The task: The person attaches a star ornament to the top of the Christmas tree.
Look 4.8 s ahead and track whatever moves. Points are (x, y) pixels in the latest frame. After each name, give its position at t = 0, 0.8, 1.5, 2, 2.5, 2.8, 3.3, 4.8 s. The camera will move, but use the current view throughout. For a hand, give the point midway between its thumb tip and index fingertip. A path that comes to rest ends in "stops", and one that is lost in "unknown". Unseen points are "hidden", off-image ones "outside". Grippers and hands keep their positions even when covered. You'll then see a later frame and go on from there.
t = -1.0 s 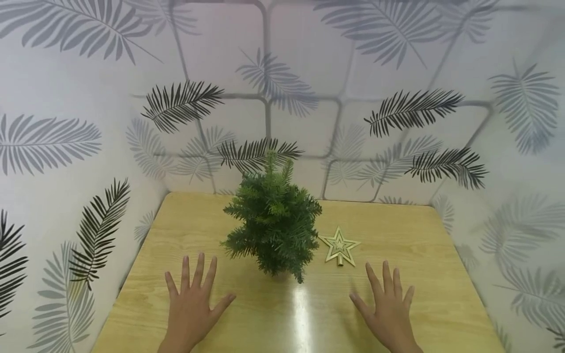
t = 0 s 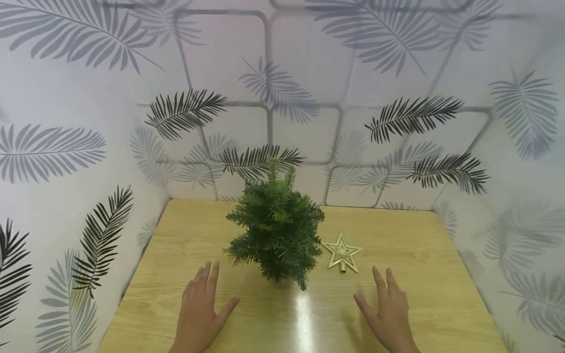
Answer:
left hand: (234, 271) (233, 261) (233, 254) (237, 240) (237, 232) (236, 223) (242, 211) (270, 182)
right hand: (360, 272) (355, 271) (352, 269) (357, 264) (356, 260) (354, 258) (351, 257) (350, 262)

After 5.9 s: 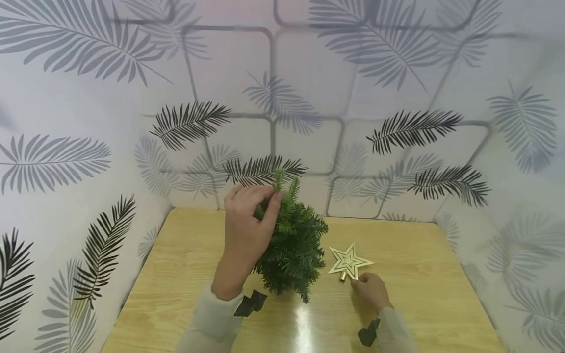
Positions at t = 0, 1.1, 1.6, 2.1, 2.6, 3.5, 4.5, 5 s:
gold star tree topper: (349, 262) (353, 246) (352, 235) (351, 223) (350, 214) (347, 186) (339, 165) (336, 151)
right hand: (351, 277) (355, 261) (354, 250) (353, 242) (352, 234) (348, 210) (341, 196) (338, 184)

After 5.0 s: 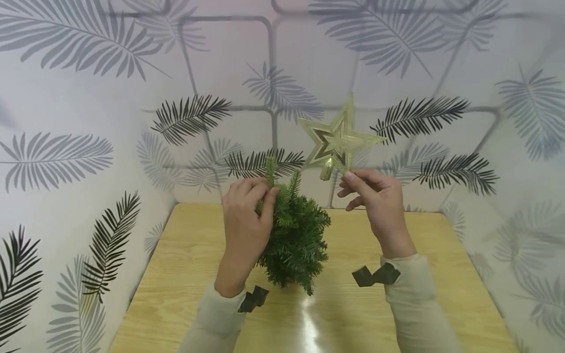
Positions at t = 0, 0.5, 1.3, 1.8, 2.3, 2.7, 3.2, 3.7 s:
gold star tree topper: (337, 143) (320, 130) (295, 104) (276, 108) (273, 115) (275, 119) (274, 130) (270, 139)
right hand: (340, 177) (330, 168) (308, 149) (294, 150) (291, 157) (293, 163) (294, 170) (293, 175)

